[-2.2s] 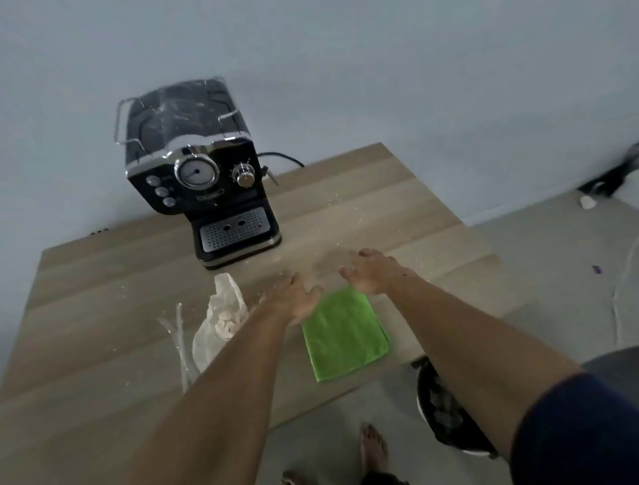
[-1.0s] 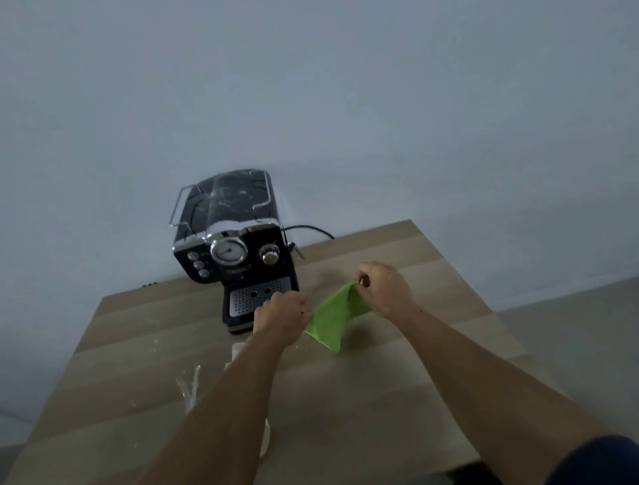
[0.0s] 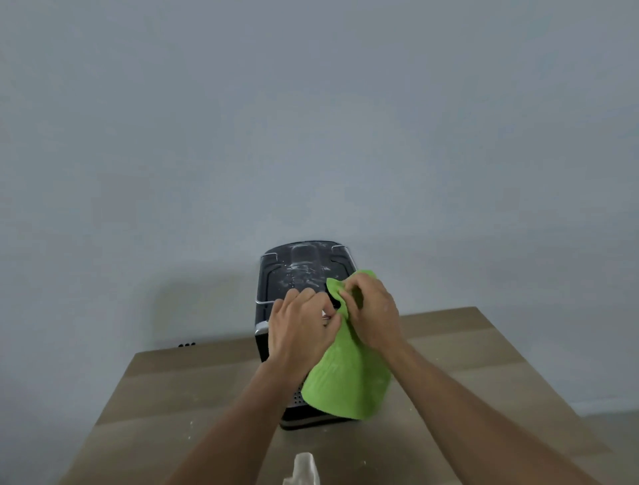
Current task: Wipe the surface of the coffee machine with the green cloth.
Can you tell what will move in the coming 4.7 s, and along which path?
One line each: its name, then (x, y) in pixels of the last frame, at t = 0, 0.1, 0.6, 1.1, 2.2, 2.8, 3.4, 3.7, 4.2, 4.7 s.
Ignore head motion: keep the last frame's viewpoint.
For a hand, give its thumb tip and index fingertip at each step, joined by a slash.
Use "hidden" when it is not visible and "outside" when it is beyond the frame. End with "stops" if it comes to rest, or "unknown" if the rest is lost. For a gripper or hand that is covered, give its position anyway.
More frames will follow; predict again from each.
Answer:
green cloth: (347, 372) (346, 368) (349, 351) (352, 345) (343, 349) (332, 353) (343, 349) (358, 346) (371, 322) (371, 316)
left hand: (338, 319)/(327, 319) (337, 318)/(322, 312) (301, 310)/(272, 262) (299, 307)/(271, 264) (300, 307)/(272, 262) (298, 308)/(271, 263) (296, 305)/(271, 262) (296, 304)/(272, 262) (300, 305)/(272, 260) (303, 308)/(273, 262)
right hand: (343, 289)/(347, 291) (343, 292)/(342, 298) (346, 301)/(338, 293) (344, 295)/(344, 300) (340, 318)/(333, 305) (346, 316)/(344, 303) (355, 319)/(348, 302) (368, 311)/(354, 291) (346, 288)/(327, 279) (353, 299)/(331, 296)

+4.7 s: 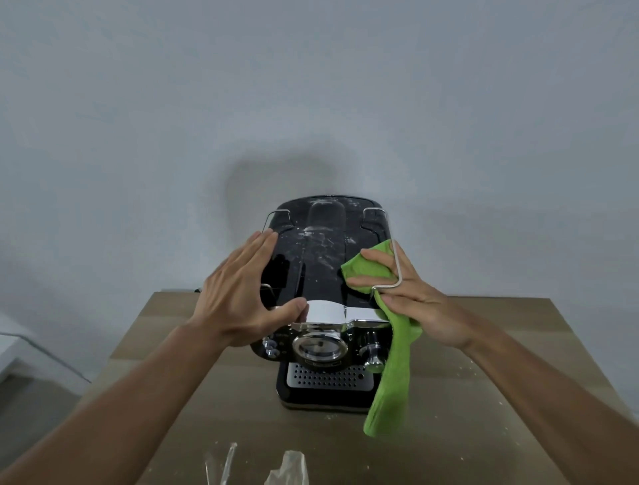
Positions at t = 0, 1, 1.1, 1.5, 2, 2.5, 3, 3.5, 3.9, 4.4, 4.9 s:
green cloth: (398, 338) (402, 328) (402, 319) (405, 321) (408, 314) (408, 306) (408, 313) (384, 361) (347, 370) (357, 400) (360, 385)
right hand: (379, 293)/(347, 285) (376, 275)/(353, 257) (374, 265)/(352, 247) (374, 268)/(350, 253) (370, 251)/(351, 235) (371, 253)/(347, 238) (371, 259)/(347, 245) (382, 304)/(367, 271) (370, 327)/(365, 298) (342, 302)/(341, 265) (394, 339)/(376, 304)

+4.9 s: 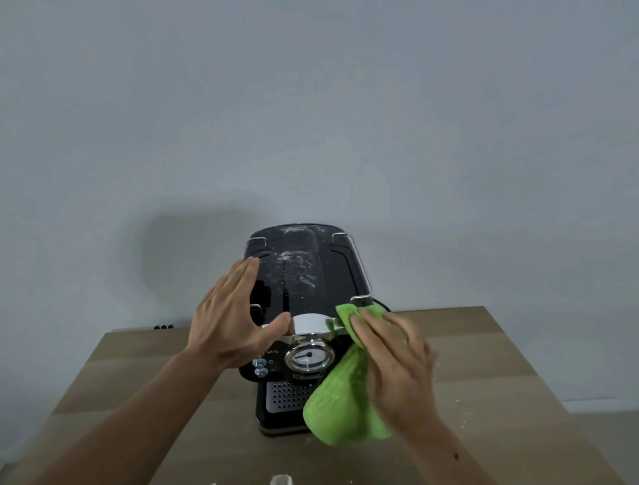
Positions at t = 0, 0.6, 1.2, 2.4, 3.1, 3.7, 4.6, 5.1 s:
green cloth: (347, 390) (385, 342) (380, 315) (383, 313) (365, 259) (364, 262) (309, 221) (304, 224)
right hand: (373, 345)/(355, 316) (353, 286)/(330, 273) (346, 263)/(326, 257) (343, 231)/(336, 227) (322, 244)/(321, 244) (314, 231)/(316, 233) (312, 229)/(302, 229) (314, 233)/(299, 233)

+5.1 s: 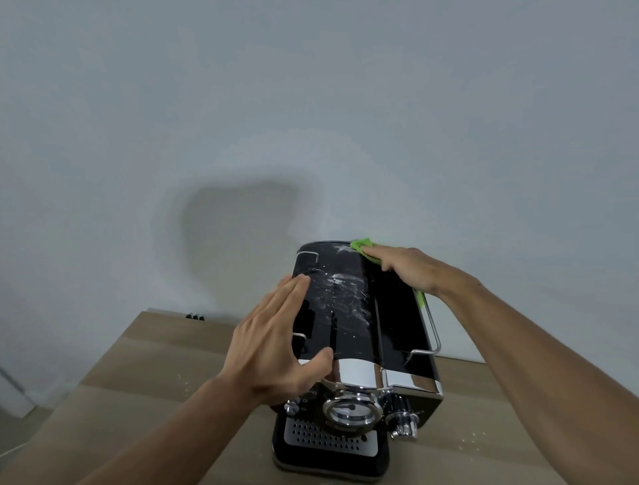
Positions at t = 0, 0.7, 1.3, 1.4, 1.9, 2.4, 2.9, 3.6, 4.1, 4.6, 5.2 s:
green cloth: (363, 246) (354, 243) (339, 239) (334, 238) (332, 237) (340, 234) (369, 237) (337, 238) (371, 245) (345, 239) (377, 246)
right hand: (374, 259)/(355, 254) (361, 250)/(341, 246) (344, 249)/(334, 267) (338, 244)/(337, 266) (327, 240)/(326, 239) (318, 238)/(314, 237) (299, 244)/(306, 246) (315, 243)/(303, 250) (334, 249)/(321, 242) (338, 247)/(325, 251) (343, 261)/(320, 263)

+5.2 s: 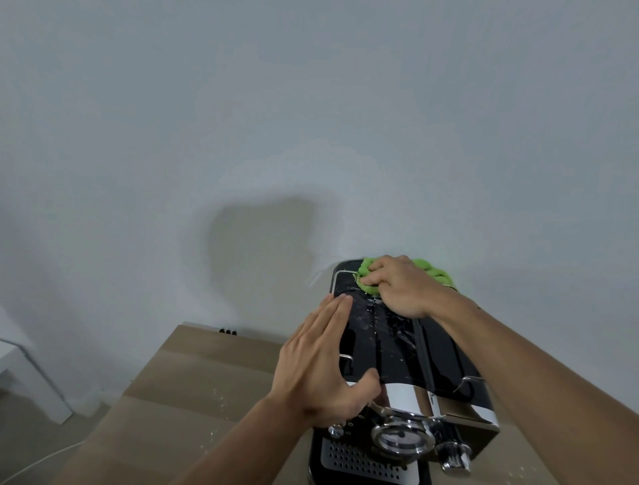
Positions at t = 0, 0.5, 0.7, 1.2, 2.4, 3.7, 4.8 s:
green cloth: (417, 266) (403, 269) (403, 267) (413, 269) (396, 268) (399, 285) (406, 337)
left hand: (378, 370)/(355, 285) (375, 367)/(354, 286) (375, 368)/(354, 285) (373, 367)/(354, 284) (358, 346)/(344, 287) (336, 348)/(341, 292) (333, 346)/(339, 297)
right hand: (383, 281)/(358, 283) (357, 293)/(349, 293) (358, 285)/(344, 274) (354, 285)/(340, 271) (359, 300)/(334, 281) (364, 325)/(330, 305) (363, 449)/(325, 382)

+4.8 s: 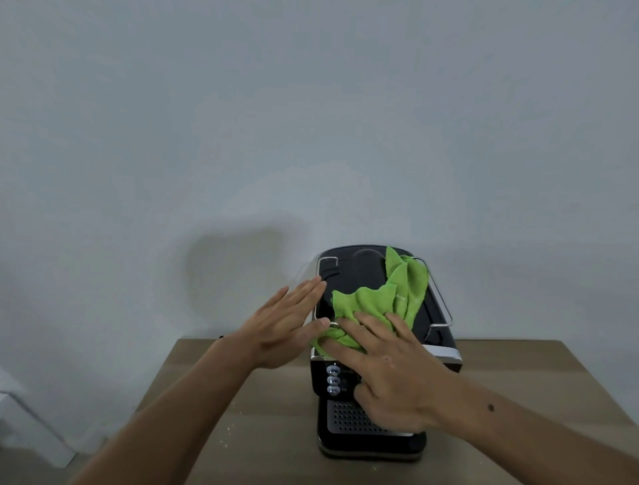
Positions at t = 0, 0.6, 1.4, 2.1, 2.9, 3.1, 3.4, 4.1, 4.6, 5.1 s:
green cloth: (384, 298) (397, 293) (400, 276) (391, 251) (410, 268) (417, 294) (419, 313) (461, 357) (456, 335) (441, 283)
left hand: (327, 319)/(326, 279) (327, 321)/(325, 278) (323, 321)/(324, 275) (327, 319)/(324, 275) (329, 319)/(324, 278) (328, 318)/(322, 280) (324, 319)/(322, 280) (325, 318)/(326, 280) (339, 312)/(333, 279) (326, 315)/(328, 278)
right hand: (362, 388)/(325, 348) (366, 358)/(343, 313) (357, 307)/(346, 283) (355, 266)/(349, 251) (366, 274)/(366, 259) (362, 327)/(370, 288) (396, 368)/(382, 333) (470, 361)/(435, 318) (428, 275)/(405, 262) (392, 251)/(385, 258)

